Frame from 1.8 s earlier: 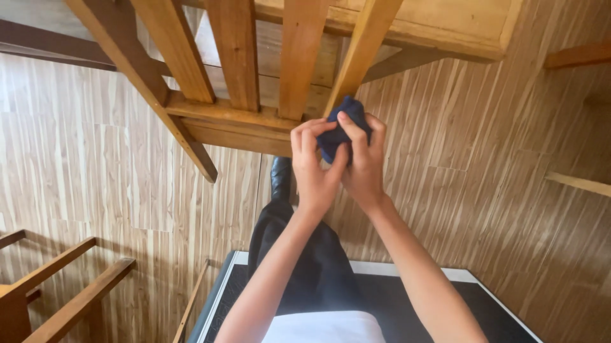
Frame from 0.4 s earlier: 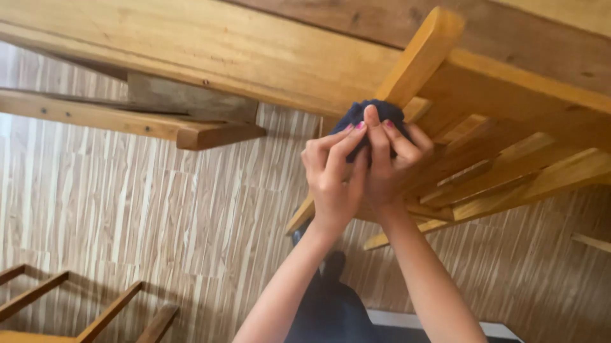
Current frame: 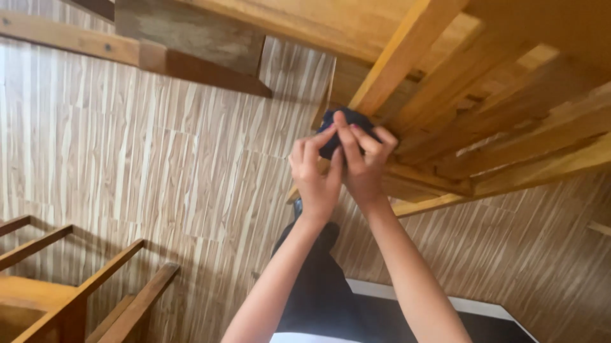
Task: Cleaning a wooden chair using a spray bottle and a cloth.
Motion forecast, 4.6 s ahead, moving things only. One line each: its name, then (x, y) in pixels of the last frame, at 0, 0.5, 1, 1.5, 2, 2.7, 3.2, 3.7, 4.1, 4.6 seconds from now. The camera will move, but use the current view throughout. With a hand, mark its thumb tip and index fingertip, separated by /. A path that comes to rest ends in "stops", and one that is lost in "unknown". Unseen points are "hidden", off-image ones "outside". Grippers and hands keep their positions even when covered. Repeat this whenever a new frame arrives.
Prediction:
dark blue cloth: (344, 129) (386, 124) (350, 151) (379, 154) (407, 156) (375, 176) (436, 171) (504, 167) (465, 172) (455, 171)
left hand: (338, 149)/(331, 130) (373, 146)/(347, 114) (327, 145)/(323, 136) (361, 154)/(360, 145) (376, 168)/(376, 154) (366, 175)/(362, 165) (425, 173)/(412, 146) (445, 179)/(444, 158) (440, 197)/(443, 175) (439, 187)/(430, 176)
right hand: (340, 143)/(337, 122) (366, 137)/(402, 102) (347, 161)/(345, 143) (383, 167)/(374, 141) (421, 165)/(407, 136) (388, 185)/(376, 157) (433, 179)/(443, 154) (503, 171)/(514, 147) (476, 180)/(468, 159) (454, 178)/(454, 159)

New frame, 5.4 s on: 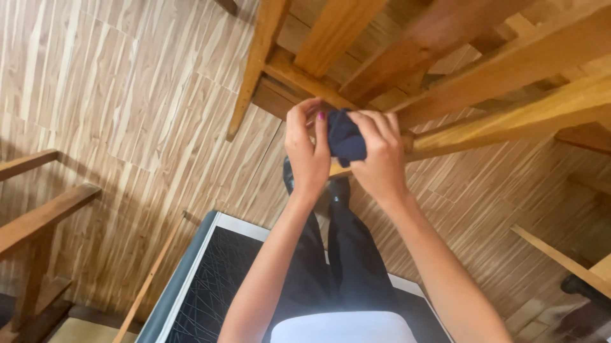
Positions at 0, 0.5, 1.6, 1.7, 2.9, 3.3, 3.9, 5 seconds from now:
dark blue cloth: (347, 137) (304, 125) (236, 122) (240, 114) (409, 143) (364, 166) (365, 147) (575, 238)
left hand: (319, 114)/(316, 102) (270, 109)/(268, 99) (221, 130)/(214, 120) (230, 123)/(218, 110) (370, 164)/(364, 154) (346, 173)/(347, 164) (336, 165)/(330, 156) (576, 244)/(561, 218)
right hand: (355, 142)/(351, 113) (318, 134)/(303, 104) (232, 131)/(217, 115) (242, 125)/(229, 106) (414, 140)/(407, 129) (363, 174)/(354, 166) (345, 160)/(337, 145) (577, 252)/outside

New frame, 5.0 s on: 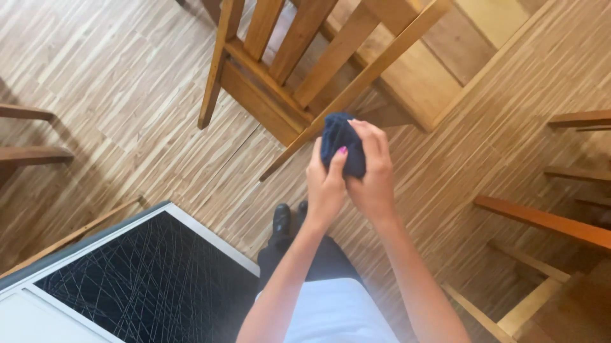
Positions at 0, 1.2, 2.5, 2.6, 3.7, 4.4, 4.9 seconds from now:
dark blue cloth: (342, 145) (397, 77) (393, 49) (392, 50) (332, 118) (219, 171) (134, 161)
wooden slat-back chair: (301, 76) (301, 76) (286, 94) (282, 94) (289, 80) (238, 115) (206, 119)
left hand: (343, 149)/(341, 138) (375, 53)/(384, 18) (370, 68)/(386, 24) (368, 70)/(386, 28) (333, 103)/(275, 40) (203, 164)/(107, 119) (127, 160)/(34, 94)
right hand: (347, 158)/(354, 126) (381, 71)/(417, 68) (383, 59)/(403, 29) (375, 47)/(403, 27) (312, 96)/(328, 78) (186, 164)/(177, 138) (104, 146)/(99, 116)

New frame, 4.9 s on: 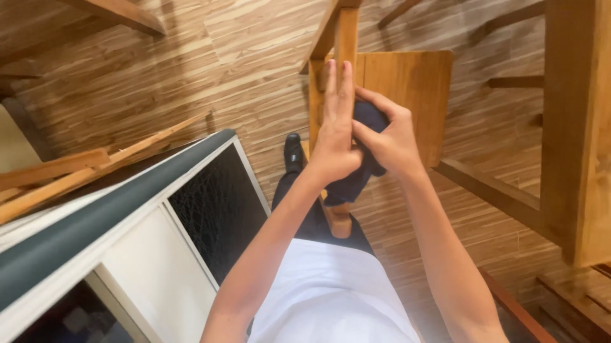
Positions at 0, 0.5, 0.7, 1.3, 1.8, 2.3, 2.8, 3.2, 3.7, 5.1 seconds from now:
dark blue cloth: (361, 151) (340, 75) (362, 50) (352, 30) (407, 100) (534, 196) outside outside outside outside
wooden slat-back chair: (368, 95) (357, 64) (356, 66) (368, 50) (354, 74) stops
left hand: (353, 143)/(344, 61) (322, 65)/outside (343, 39)/outside (335, 23)/outside (389, 77)/(397, 82) (532, 157)/(540, 153) outside outside outside outside
right hand: (346, 123)/(353, 90) (330, 54)/(362, 14) (341, 25)/outside (341, 9)/outside (433, 58)/(425, 70) (588, 182)/(610, 148) outside outside outside outside

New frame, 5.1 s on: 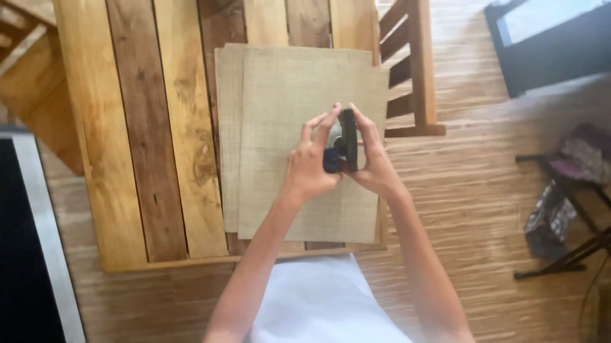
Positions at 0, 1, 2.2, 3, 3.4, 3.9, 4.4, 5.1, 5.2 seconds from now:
dark blue cloth: (331, 160) (139, 148) (50, 76) (62, 62) (81, 63) (88, 62) (94, 66) (92, 71) (94, 73)
clear spray bottle with black trigger: (345, 140) (174, 139) (63, 69) (69, 48) (92, 51) (102, 55) (102, 60) stops
left hand: (338, 168)/(336, 106) (152, 143)/(142, 122) (73, 88)/(55, 34) (82, 74)/(77, 31) (100, 74)/(95, 31) (109, 73)/(101, 30) (113, 77)/(102, 37) (112, 78)/(96, 40) (113, 78)/(97, 41)
right hand: (338, 167)/(355, 107) (159, 129)/(155, 108) (62, 59)/(72, 48) (76, 47)/(87, 43) (97, 48)/(107, 44) (107, 52)/(115, 47) (106, 56)/(115, 51) (97, 55)/(106, 49) (97, 55)/(105, 49)

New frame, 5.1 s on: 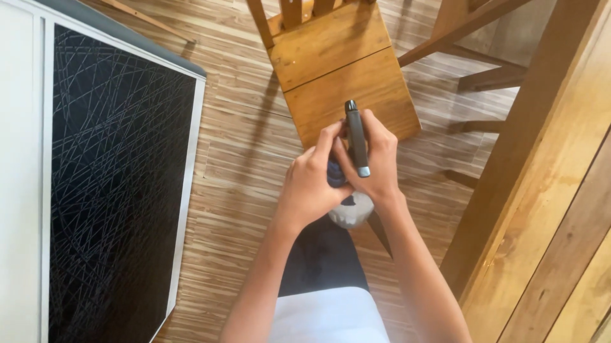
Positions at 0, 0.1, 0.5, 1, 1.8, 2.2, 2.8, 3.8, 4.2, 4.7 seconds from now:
dark blue cloth: (336, 173) (336, 174) (333, 170) (330, 174) (338, 178) (347, 183) (360, 186) (367, 186) (364, 188) (357, 193)
clear spray bottle with black trigger: (355, 170) (356, 169) (352, 169) (350, 169) (358, 181) (365, 187) (378, 190) (389, 192) (386, 193) (378, 205)
left hand: (360, 182)/(343, 120) (359, 180)/(341, 120) (358, 180)/(335, 121) (357, 181)/(333, 121) (363, 190)/(345, 128) (371, 194)/(359, 131) (386, 197)/(373, 131) (398, 197)/(369, 130) (397, 199)/(365, 130) (385, 209)/(372, 138)
right hand: (334, 137)/(347, 126) (334, 136)/(346, 127) (331, 133)/(342, 125) (328, 136)/(341, 127) (338, 140)/(352, 135) (348, 146)/(364, 139) (364, 147)/(378, 141) (360, 148)/(377, 143) (356, 149)/(374, 143) (362, 153)/(377, 146)

